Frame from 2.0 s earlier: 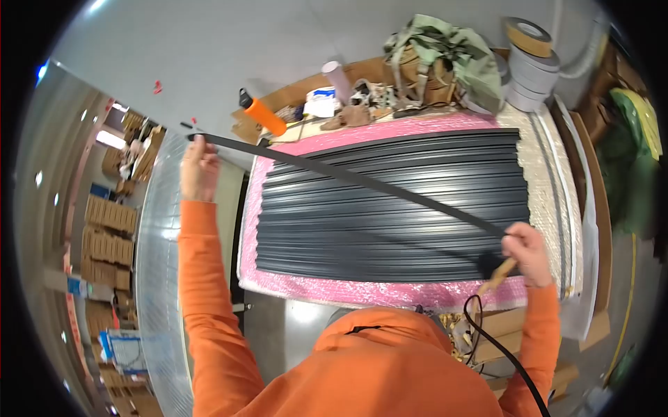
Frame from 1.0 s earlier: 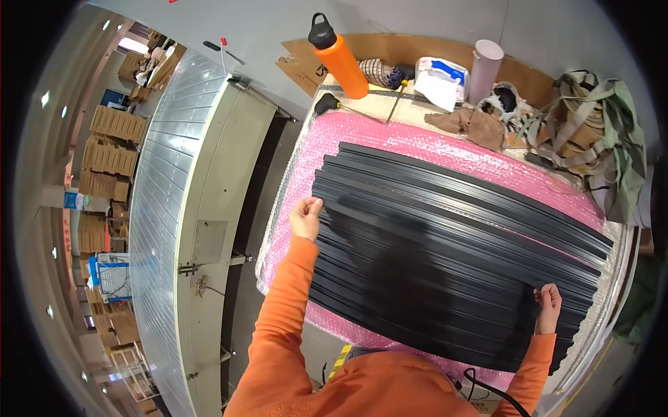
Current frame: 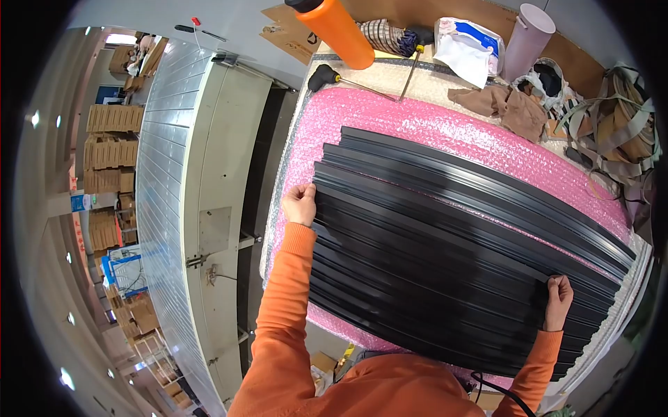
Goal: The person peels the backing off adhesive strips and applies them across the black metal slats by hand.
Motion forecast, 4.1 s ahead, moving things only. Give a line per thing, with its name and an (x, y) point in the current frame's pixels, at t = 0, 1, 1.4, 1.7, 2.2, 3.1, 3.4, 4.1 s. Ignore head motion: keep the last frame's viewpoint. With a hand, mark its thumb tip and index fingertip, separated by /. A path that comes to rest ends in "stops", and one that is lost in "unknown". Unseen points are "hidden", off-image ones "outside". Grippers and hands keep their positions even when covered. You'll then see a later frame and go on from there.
black adhesive strip: (433, 227) (445, 231) (497, 296) (527, 369) (555, 400) outside outside outside
tan backing paper strip: hidden (549, 327) (567, 349) (560, 387) (564, 385) outside outside outside
left hand: (311, 185)/(310, 188) (309, 179)/(309, 181) (304, 173)/(296, 174) (478, 331)/(486, 330) (553, 373)/(573, 363) outside outside outside
right hand: (553, 279)/(553, 289) (550, 285)/(554, 284) (588, 359)/(591, 360) (570, 397)/(577, 398) outside outside outside outside

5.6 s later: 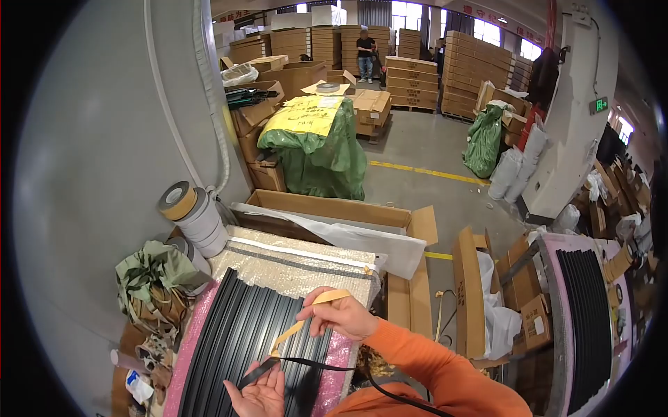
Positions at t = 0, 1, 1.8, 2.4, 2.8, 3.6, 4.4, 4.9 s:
black adhesive strip: (261, 370) (257, 357) (238, 389) (230, 398) (220, 378) (224, 355) (221, 366) (224, 379)
tan backing paper strip: (308, 313) (321, 353) (342, 326) (319, 316) (310, 308) (285, 291) (286, 293) (295, 294)
left hand: (225, 379)/(256, 363) (236, 365)/(247, 350) (241, 360)/(252, 345) (242, 354)/(245, 348) (236, 355)/(230, 349) (239, 359)/(223, 356) (242, 370)/(227, 363) (239, 371)/(223, 366)
right hand: (317, 304)/(307, 303) (329, 335)/(321, 328) (317, 306)/(303, 299) (289, 286)/(296, 288) (268, 279)/(276, 278) (250, 280)/(255, 275) (252, 282)/(255, 276) (257, 280)/(261, 275)

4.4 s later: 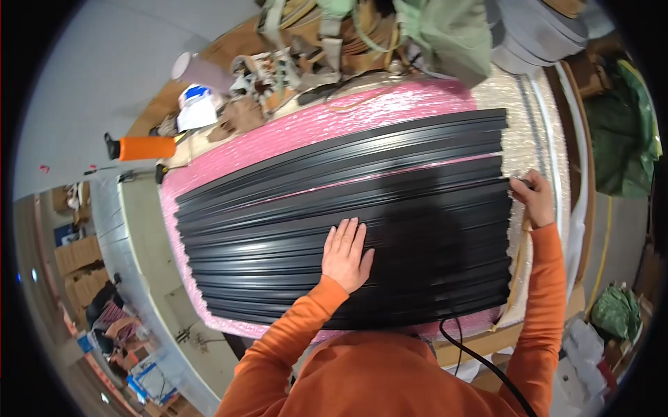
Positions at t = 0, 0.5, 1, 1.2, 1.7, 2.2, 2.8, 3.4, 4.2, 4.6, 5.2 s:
black adhesive strip: (350, 214) (329, 217) (329, 219) (361, 213) (365, 211) (357, 212) (325, 206) (292, 215) (351, 208) (355, 203) hidden
left hand: (369, 250)/(363, 225) (364, 246)/(354, 222) (363, 247)/(354, 223) (369, 247)/(361, 222) (366, 246)/(360, 221) (366, 246)/(360, 221) (394, 249)/(383, 220) (191, 244)/(182, 240) (406, 230)/(403, 198) unknown
right hand: (513, 181)/(525, 187) (514, 178)/(526, 186) (513, 179)/(520, 183) (512, 181)/(520, 185) (509, 179)/(521, 187) (509, 180)/(522, 185) (514, 174)/(521, 174) (527, 170)/(532, 168) (506, 183)/(511, 181) (507, 176)/(507, 180) (504, 217)/(504, 213)

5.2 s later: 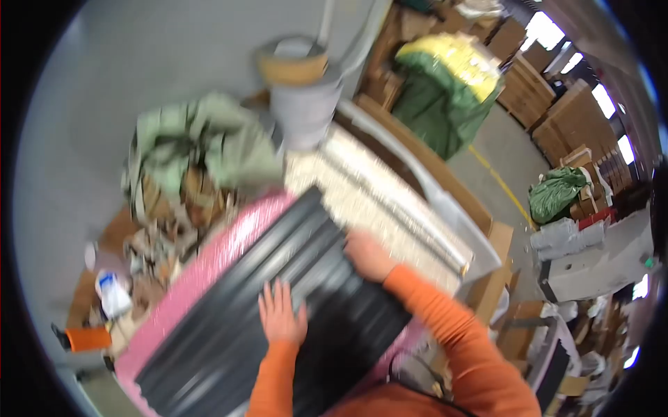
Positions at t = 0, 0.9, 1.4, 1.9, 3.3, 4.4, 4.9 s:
tan backing paper strip: hidden hidden (490, 339) outside outside hidden hidden

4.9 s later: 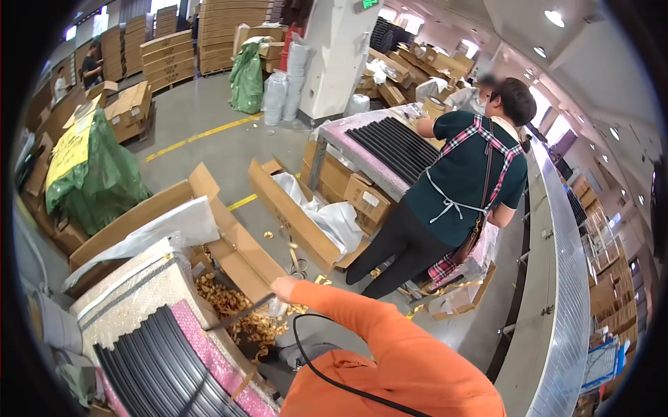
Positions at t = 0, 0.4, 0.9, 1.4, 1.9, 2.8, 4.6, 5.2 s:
black adhesive strip: hidden hidden hidden outside outside (129, 390) hidden (128, 349)

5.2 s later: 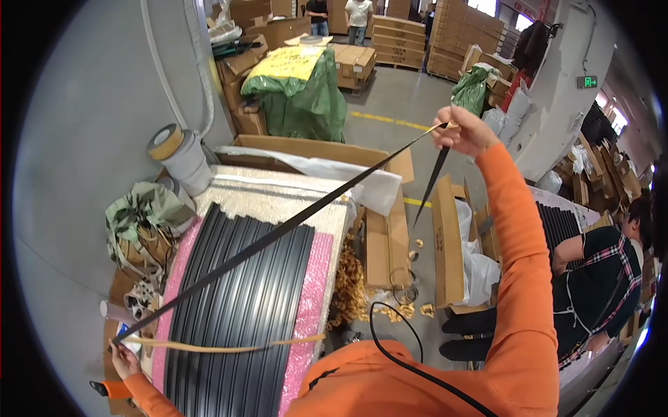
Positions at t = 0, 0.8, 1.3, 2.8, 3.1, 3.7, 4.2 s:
black adhesive strip: (282, 229) (263, 242) (345, 358) (171, 308) (160, 357) (128, 312) (199, 302)
tan backing paper strip: (224, 349) (222, 353) (292, 350) (184, 367) (153, 364) (221, 242) (349, 215)
left hand: (110, 341)/(111, 336) (123, 341)/(124, 341) (120, 360)/(120, 360) (86, 335)/(86, 328) (81, 340)/(82, 328) (78, 357)/(75, 347) (61, 332)/(60, 324)
right hand: (452, 106)/(451, 126) (442, 126)/(448, 134) (503, 371)/(501, 339) (367, 142)/(364, 137) (171, 331)/(150, 330) (262, 211)/(272, 219) (405, 172)/(406, 173)

